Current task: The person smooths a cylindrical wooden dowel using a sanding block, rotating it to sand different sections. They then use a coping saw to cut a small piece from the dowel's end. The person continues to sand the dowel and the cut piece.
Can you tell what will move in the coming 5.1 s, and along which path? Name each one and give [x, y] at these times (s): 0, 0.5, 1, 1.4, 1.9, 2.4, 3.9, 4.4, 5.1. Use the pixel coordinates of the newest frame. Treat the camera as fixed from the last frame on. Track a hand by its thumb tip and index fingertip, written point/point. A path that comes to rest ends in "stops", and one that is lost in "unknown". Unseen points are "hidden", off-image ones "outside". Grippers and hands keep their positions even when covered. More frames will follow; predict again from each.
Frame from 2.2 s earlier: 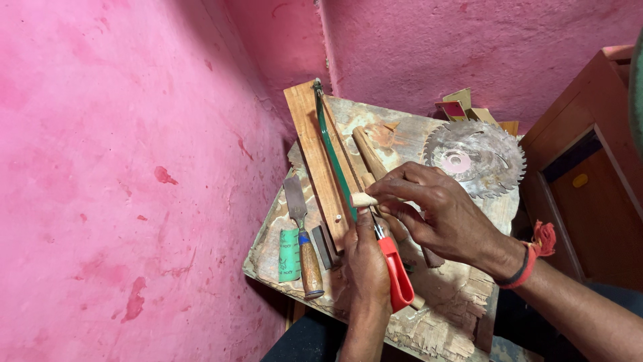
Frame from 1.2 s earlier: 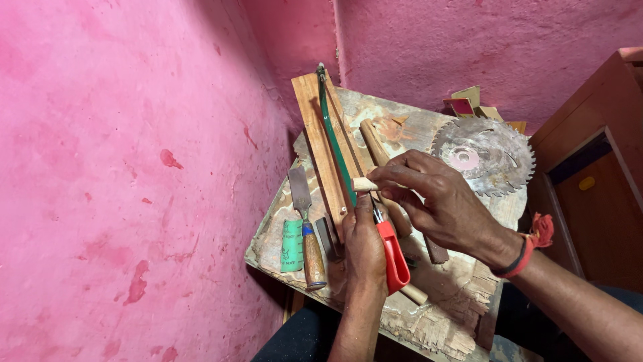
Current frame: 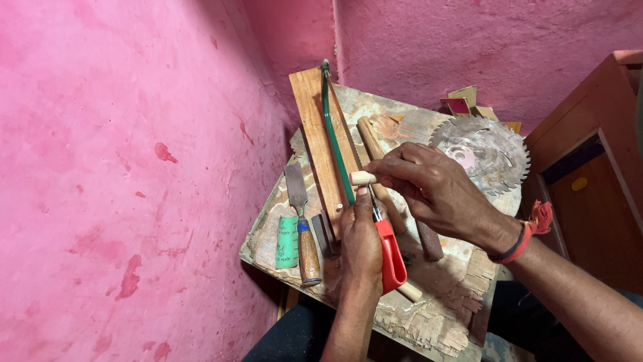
left hand: [359, 187]/[383, 202] [357, 188]/[379, 197] [358, 188]/[383, 199] [357, 189]/[376, 191] [356, 187]/[381, 201] [356, 190]/[381, 202] [355, 192]/[378, 193] stops
right hand: [384, 187]/[370, 169] [386, 188]/[371, 171] [385, 197]/[367, 171] [382, 193]/[369, 169] [380, 183]/[369, 162] [380, 189]/[369, 171] [382, 200]/[371, 180] [382, 202]/[372, 181] [381, 185]/[371, 169]

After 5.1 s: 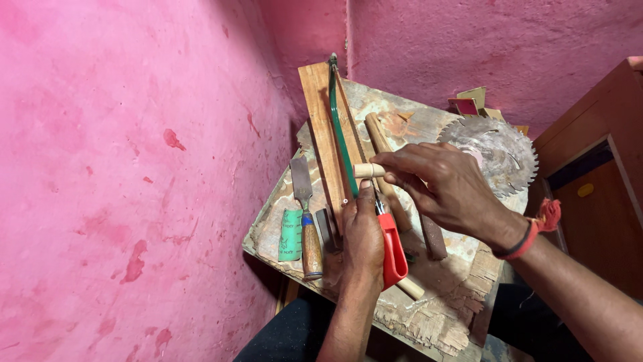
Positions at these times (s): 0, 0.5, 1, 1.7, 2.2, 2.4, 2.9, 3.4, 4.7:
short pale wooden dowel: [376, 170] [378, 173] [380, 187] [381, 177] [380, 182] [379, 174] [380, 170] [380, 168] [377, 181]
right hand: [390, 181]/[381, 165] [391, 185]/[383, 168] [391, 199]/[382, 178] [391, 188]/[383, 174] [391, 192]/[383, 174] [388, 183]/[382, 166] [389, 184]/[378, 163] [389, 180]/[378, 160] [390, 190]/[378, 171]

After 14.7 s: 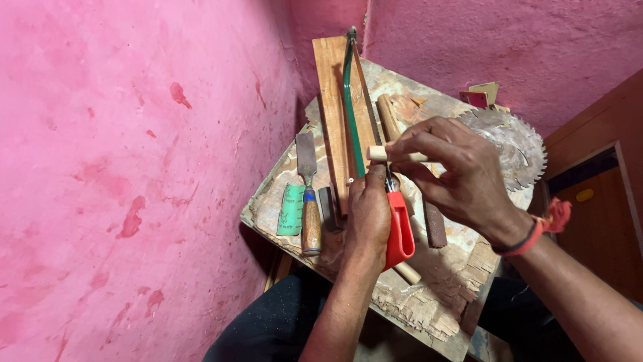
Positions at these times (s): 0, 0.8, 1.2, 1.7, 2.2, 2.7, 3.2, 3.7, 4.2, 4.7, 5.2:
right hand: [395, 168]/[393, 155] [397, 171]/[396, 158] [397, 162]/[392, 149] [397, 158]/[391, 144] [396, 157]/[389, 143] [397, 163]/[390, 146] [397, 163]/[390, 148] [397, 161]/[390, 148] [395, 159]/[388, 144] stops

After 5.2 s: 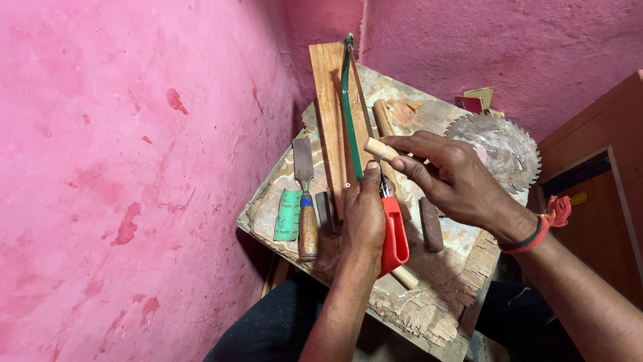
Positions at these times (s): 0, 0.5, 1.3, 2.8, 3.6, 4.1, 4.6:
short pale wooden dowel: [387, 153] [389, 156] [385, 167] [372, 129] [362, 113] [378, 168] [378, 168]
left hand: [369, 164]/[392, 181] [369, 163]/[393, 179] [368, 163]/[390, 179] [371, 170]/[380, 176] [364, 167]/[389, 187] [360, 161]/[388, 183] [361, 162]/[390, 179]
right hand: [395, 165]/[383, 145] [394, 174]/[388, 148] [395, 176]/[387, 158] [386, 136]/[379, 125] [371, 121]/[370, 108] [389, 179]/[377, 163] [390, 178]/[382, 164]

